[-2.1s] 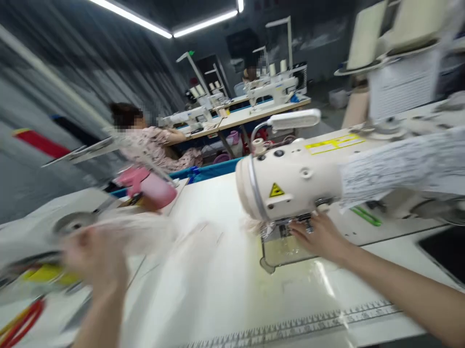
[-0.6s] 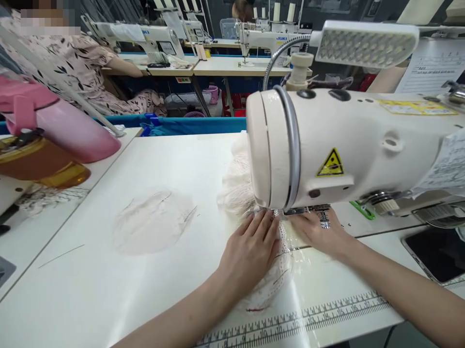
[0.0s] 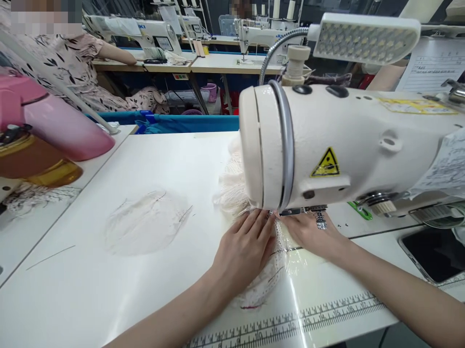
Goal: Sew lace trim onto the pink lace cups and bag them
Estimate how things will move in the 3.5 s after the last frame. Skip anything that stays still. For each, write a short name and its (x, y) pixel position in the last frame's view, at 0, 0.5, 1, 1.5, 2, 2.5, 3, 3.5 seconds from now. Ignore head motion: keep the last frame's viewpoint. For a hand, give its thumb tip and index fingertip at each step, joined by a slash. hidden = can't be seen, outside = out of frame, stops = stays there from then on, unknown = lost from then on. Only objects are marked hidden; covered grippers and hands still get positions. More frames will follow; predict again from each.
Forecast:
pink lace cup: (262, 269) (264, 267) (263, 266) (256, 245) (267, 234) (256, 231) (257, 225) (257, 224)
left hand: (276, 237)/(275, 218) (275, 236)/(277, 216) (274, 236)/(277, 217) (257, 299)/(263, 291) (272, 268)/(273, 251) (262, 254)/(268, 255) (269, 261)/(276, 242) (273, 254)/(281, 239)

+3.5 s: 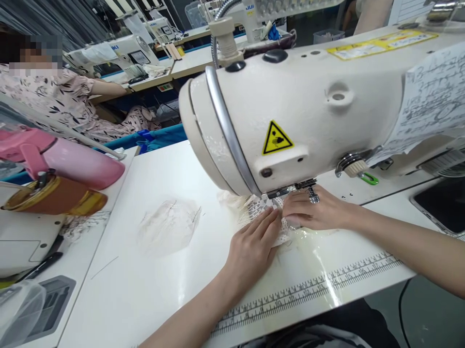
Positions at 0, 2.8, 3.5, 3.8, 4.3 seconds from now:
pink lace cup: (258, 211) (251, 208) (249, 205) (247, 204) (252, 206)
left hand: (278, 235)/(283, 220) (265, 223)/(271, 211) (259, 225)/(270, 205) (260, 223)/(270, 206) (268, 224)/(275, 204)

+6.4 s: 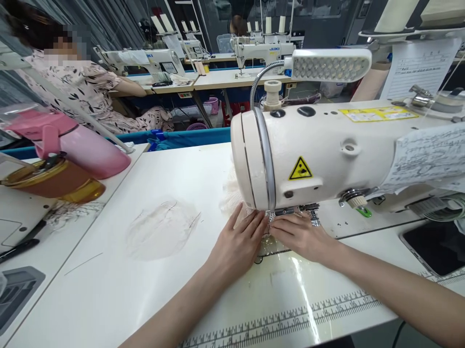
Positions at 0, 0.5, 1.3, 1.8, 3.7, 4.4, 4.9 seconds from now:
pink lace cup: (163, 229) (163, 229) (163, 229) (163, 229) (259, 250) (270, 258) (266, 255)
left hand: (260, 235)/(269, 220) (268, 236)/(273, 219) (265, 239)/(276, 223) (267, 236)/(270, 219) (280, 292)/(279, 253) (278, 245)/(277, 221) (274, 238)/(275, 219)
right hand: (282, 229)/(273, 232) (287, 222)/(276, 223) (285, 226)/(276, 219) (278, 232)/(271, 217) (291, 225)/(274, 223) (291, 224)/(283, 229) (292, 225)/(277, 222)

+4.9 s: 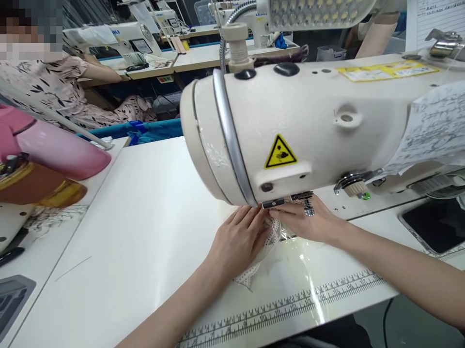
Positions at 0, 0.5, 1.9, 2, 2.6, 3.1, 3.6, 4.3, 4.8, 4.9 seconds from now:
pink lace cup: (260, 247) (264, 244) (257, 227) (257, 226) (254, 221) (257, 223) (255, 222) (248, 218) stops
left hand: (268, 229)/(269, 209) (268, 229)/(268, 208) (247, 232)/(264, 227) (252, 234)/(271, 219) (251, 234)/(269, 215) (258, 232)/(272, 212) (260, 234)/(273, 217) (251, 230)/(263, 212) (257, 231)/(264, 210) (257, 231)/(264, 210)

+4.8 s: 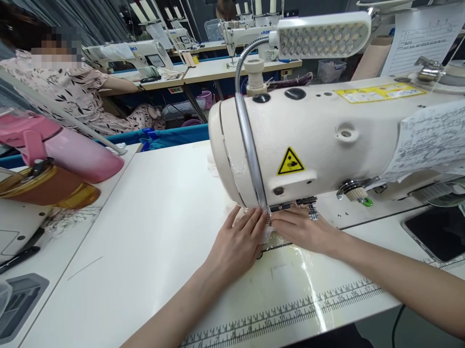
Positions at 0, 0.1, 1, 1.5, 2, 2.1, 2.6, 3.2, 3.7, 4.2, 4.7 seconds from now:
left hand: (262, 235)/(269, 215) (262, 235)/(269, 215) (262, 233)/(273, 216) (253, 230)/(264, 228) (263, 240)/(264, 240) (263, 241)/(260, 247) (261, 242)/(256, 253) (263, 246)/(273, 218) (262, 245)/(273, 220) (267, 244)/(274, 218) (265, 242)/(275, 216)
right hand: (284, 221)/(280, 228) (284, 221)/(281, 226) (286, 215)/(277, 219) (288, 218)/(275, 222) (283, 233)/(279, 241) (282, 238)/(276, 241) (277, 248)/(276, 250) (278, 242)/(272, 249) (276, 245)/(270, 250) (281, 236)/(275, 242) (287, 225)/(281, 233)

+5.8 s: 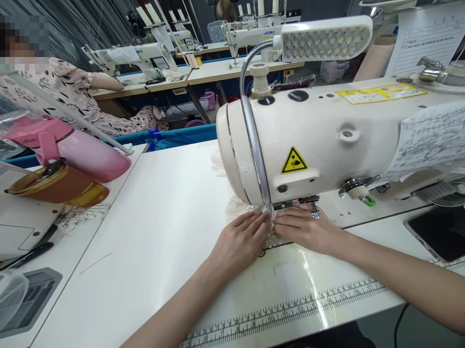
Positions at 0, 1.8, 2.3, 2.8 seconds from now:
pink lace cup: (251, 215) (243, 209) stops
left hand: (266, 232)/(272, 224) (266, 228)/(275, 213) (268, 228)/(274, 211) (267, 226)/(270, 210)

